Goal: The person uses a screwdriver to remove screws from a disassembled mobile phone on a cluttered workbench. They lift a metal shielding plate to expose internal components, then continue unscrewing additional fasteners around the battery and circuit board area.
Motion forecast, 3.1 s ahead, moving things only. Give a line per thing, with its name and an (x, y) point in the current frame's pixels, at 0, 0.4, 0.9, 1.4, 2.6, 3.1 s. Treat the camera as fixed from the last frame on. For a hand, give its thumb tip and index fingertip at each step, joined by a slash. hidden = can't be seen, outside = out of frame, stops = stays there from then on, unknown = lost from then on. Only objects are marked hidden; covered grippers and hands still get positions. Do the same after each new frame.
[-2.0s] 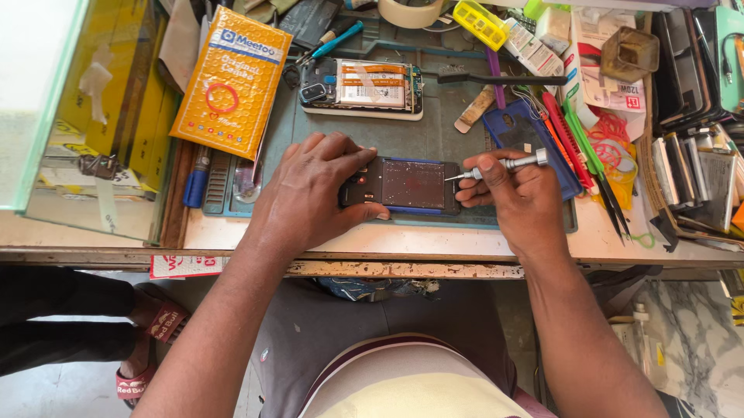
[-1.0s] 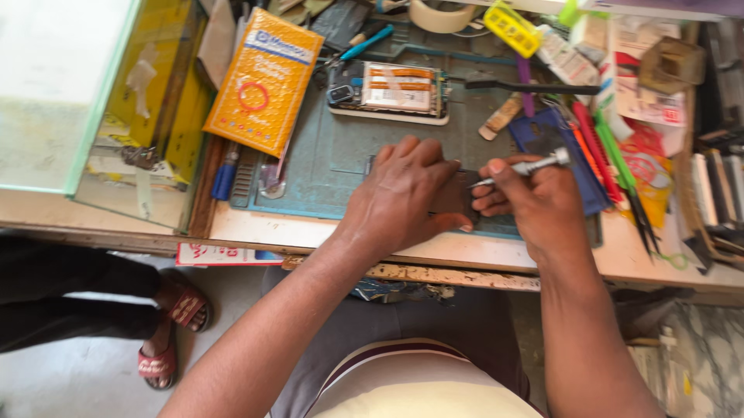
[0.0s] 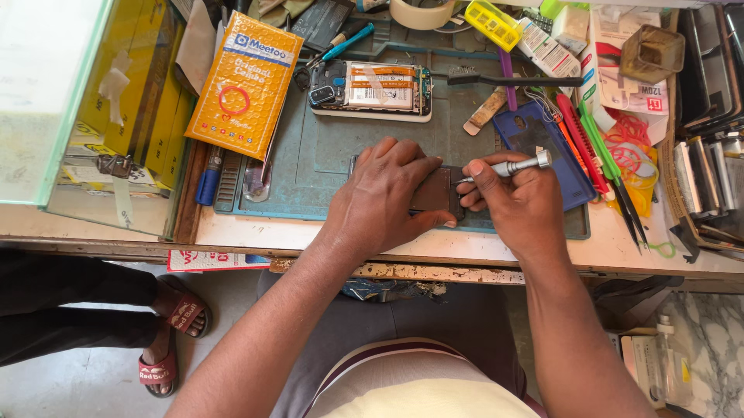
silver precision screwdriver: (508, 168) (506, 166) (518, 170) (482, 215) (595, 184) (586, 173)
black phone with open battery bay: (412, 188) (410, 186) (415, 185) (429, 196) (419, 195) (420, 195)
flat black phone battery: (431, 190) (431, 187) (436, 190) (447, 205) (547, 157) (547, 152)
left hand: (449, 227)/(438, 160) (447, 225)/(438, 161) (450, 224)/(440, 159) (456, 248)/(467, 165) (453, 218)/(456, 177) (452, 218)/(453, 180)
right hand: (472, 165)/(469, 172) (471, 164)/(469, 169) (494, 164)/(484, 171) (448, 219)/(470, 198) (600, 189)/(581, 164) (582, 174)/(575, 151)

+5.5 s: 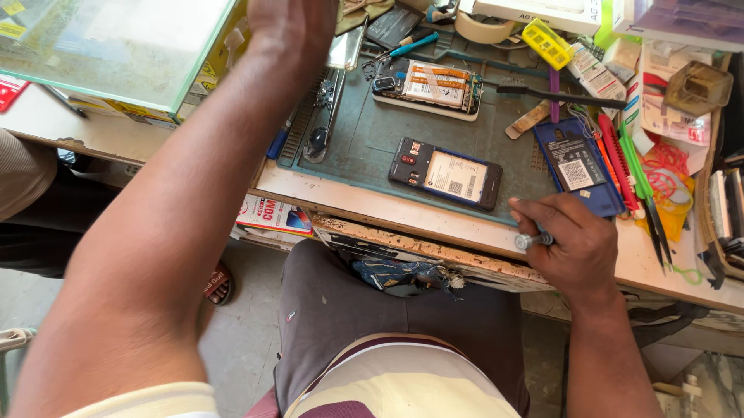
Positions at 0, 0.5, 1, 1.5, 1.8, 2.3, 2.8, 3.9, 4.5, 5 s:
silver precision screwdriver: (530, 242) (527, 242) (526, 246) (524, 250) (527, 250) (529, 249) (533, 245) (557, 107) (470, 112) (468, 119)
yellow bubble envelope: hidden (294, 32) (320, 28) (339, 53) (348, 57) stops
left hand: (321, 23)/(318, 22) (326, 104)/(318, 86) (293, 86)/(293, 86) (309, 99)/(298, 95) (298, 65)/(298, 67) (305, 76)/(306, 72) (312, 130)/(304, 111) (418, 202)/(409, 145) stops
right hand: (524, 217)/(516, 200) (524, 221)/(514, 202) (524, 224)/(514, 205) (529, 234)/(512, 208) (530, 230)/(514, 206) (528, 227)/(516, 207) (528, 218)/(523, 201) (530, 125)/(550, 98) (462, 130)/(475, 74) (458, 141)/(462, 84)

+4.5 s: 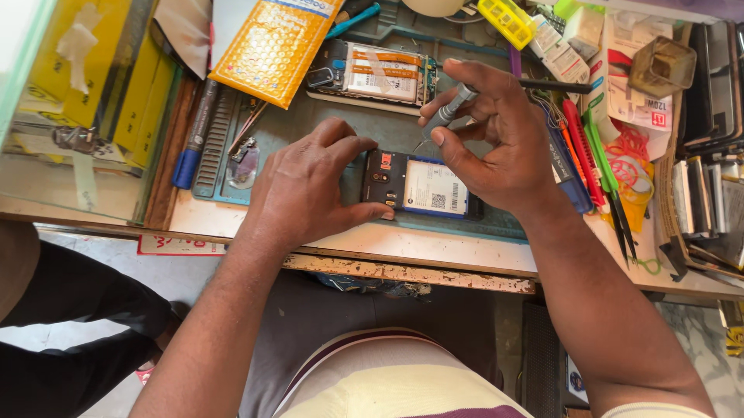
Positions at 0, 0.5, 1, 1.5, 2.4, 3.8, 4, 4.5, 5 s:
silver precision screwdriver: (448, 113) (444, 119) (438, 123) (424, 138) (437, 113) (568, 72) (607, 102) (619, 160) (591, 141)
right hand: (435, 131)/(456, 66) (430, 142)/(439, 76) (419, 146)/(427, 84) (411, 161)/(408, 100) (433, 136)/(420, 75) (535, 98)/(574, 41) (583, 111)/(609, 93) (596, 161)/(626, 155) (554, 151)/(587, 126)

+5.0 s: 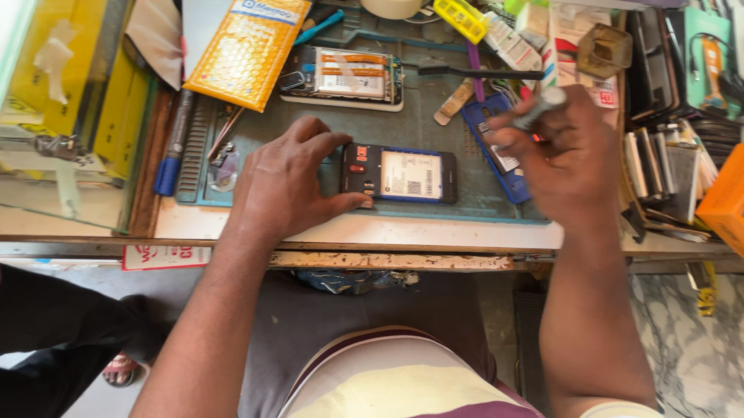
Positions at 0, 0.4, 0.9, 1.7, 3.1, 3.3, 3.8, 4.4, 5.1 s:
silver precision screwdriver: (529, 116) (397, 130) (398, 128) (393, 133) (395, 129) (437, 110) (583, 132) (582, 140) (590, 137)
right hand: (500, 129)/(524, 103) (378, 155)/(389, 92) (375, 150)/(389, 95) (375, 156)/(369, 110) (399, 138)/(400, 81) (439, 118)/(460, 63) (557, 143)/(626, 82) (556, 144)/(576, 135) (573, 135)/(590, 131)

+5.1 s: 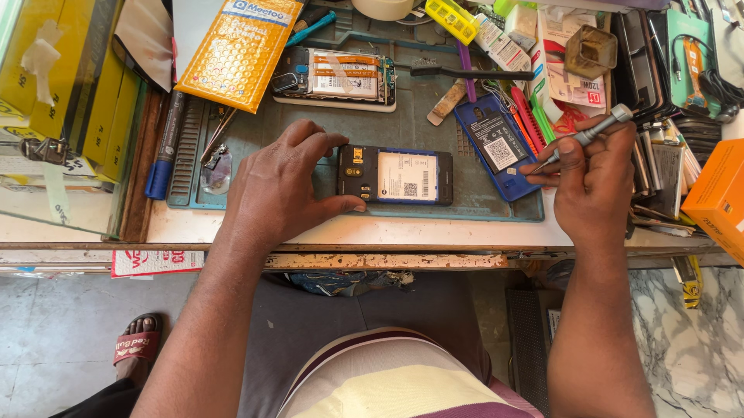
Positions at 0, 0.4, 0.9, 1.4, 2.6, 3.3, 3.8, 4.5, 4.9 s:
silver precision screwdriver: (584, 137) (591, 135) (454, 138) (404, 162) (401, 164) (394, 162) (390, 164) (392, 164) (400, 161)
left hand: (361, 209)/(339, 140) (359, 205)/(341, 140) (354, 196)/(344, 140) (345, 187)/(344, 141) stops
right hand: (567, 135)/(583, 131) (574, 135)/(588, 129) (438, 160)/(478, 104) (388, 183)/(401, 127) (374, 183)/(402, 132) (419, 175)/(380, 129) (406, 176)/(379, 133) (393, 180)/(384, 122) (400, 179)/(408, 107)

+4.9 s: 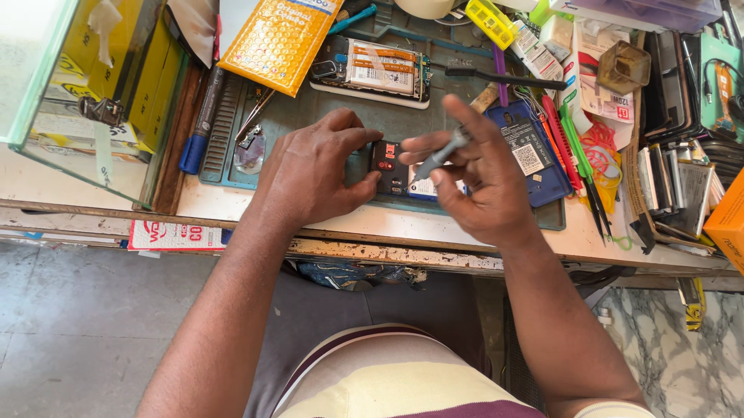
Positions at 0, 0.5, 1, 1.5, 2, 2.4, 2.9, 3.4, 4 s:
silver precision screwdriver: (439, 156) (618, 128) (611, 145) (513, 124) (442, 144) (417, 157) (416, 165) (407, 158) (411, 159)
right hand: (434, 174)/(457, 102) (589, 133)/(604, 126) (594, 143)/(606, 138) (492, 144)/(546, 91) (422, 163)/(447, 113) (399, 180)/(416, 130) (391, 187)/(409, 138) (417, 168)/(400, 130) (424, 165)/(403, 123)

